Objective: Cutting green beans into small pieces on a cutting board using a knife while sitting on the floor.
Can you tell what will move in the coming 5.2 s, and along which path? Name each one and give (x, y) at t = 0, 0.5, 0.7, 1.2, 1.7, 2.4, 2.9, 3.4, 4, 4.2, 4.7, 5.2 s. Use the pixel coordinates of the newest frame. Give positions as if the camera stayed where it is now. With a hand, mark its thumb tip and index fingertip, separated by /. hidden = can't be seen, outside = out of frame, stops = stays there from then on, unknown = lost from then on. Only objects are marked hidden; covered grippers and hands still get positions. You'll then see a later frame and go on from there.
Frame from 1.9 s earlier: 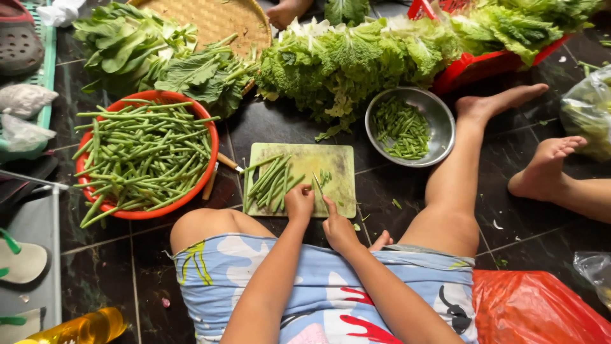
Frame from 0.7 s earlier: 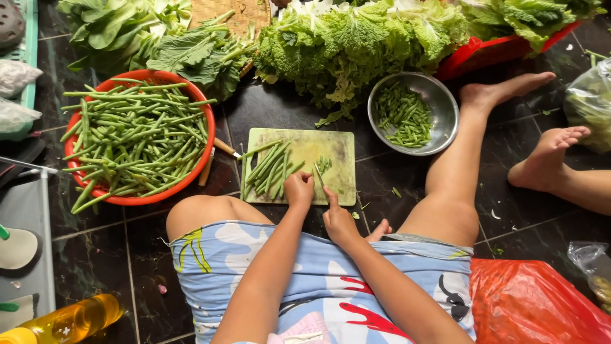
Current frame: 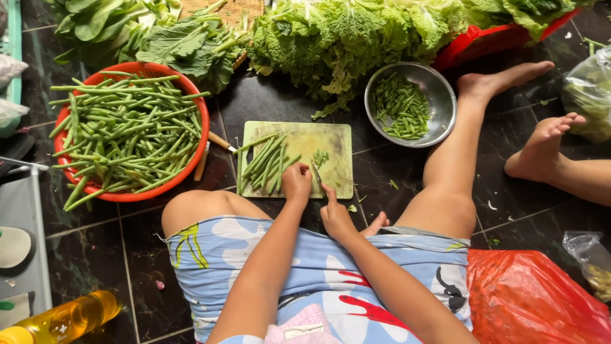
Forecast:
short green bean piece: (306, 170) (301, 158) (299, 157) hidden hidden hidden hidden hidden hidden hidden hidden hidden
green bean: hidden hidden hidden (293, 159) (299, 153) (310, 188) (314, 187) (314, 191) (317, 189) (316, 187) (311, 178) (311, 177)
left hand: (306, 172)/(307, 169) (304, 165)/(305, 163) (296, 161)/(296, 156) (291, 164)/(289, 160) (298, 157)/(297, 154) (309, 175)/(308, 167) stops

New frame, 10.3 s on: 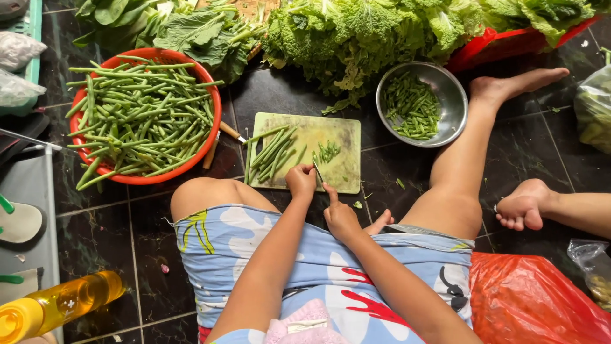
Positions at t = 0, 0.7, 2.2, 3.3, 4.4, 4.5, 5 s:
small kitchen knife: (320, 176) (322, 180) (320, 170) (321, 169) (314, 164) (315, 166) (315, 172)
green bean: (301, 156) (301, 156) (295, 155) (316, 168) (317, 181) (316, 183) (310, 170)
right hand: (329, 207)/(326, 184) (332, 212)/(329, 189) (330, 202)/(326, 181) (328, 199)/(326, 176) (322, 195)/(320, 173) (323, 197)/(321, 175) (325, 201)/(322, 179)

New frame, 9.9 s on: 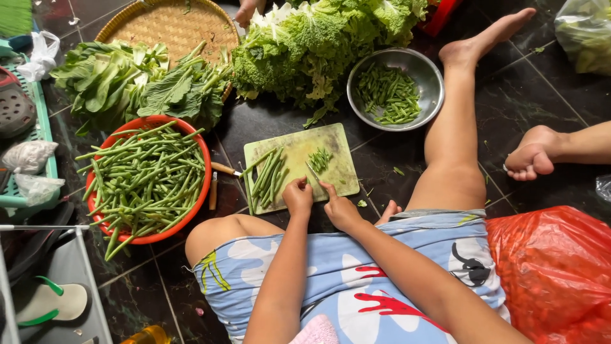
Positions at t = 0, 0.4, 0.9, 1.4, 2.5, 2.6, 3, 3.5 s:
green bean: hidden hidden hidden hidden (287, 178) (292, 180) (296, 175) (314, 196)
left hand: (307, 184)/(306, 179) (307, 180)/(305, 178) (306, 183)/(303, 179) (305, 184)/(299, 180) (286, 185)/(283, 180) (290, 186)/(289, 182) (306, 184)/(306, 179) (309, 179)/(308, 175)

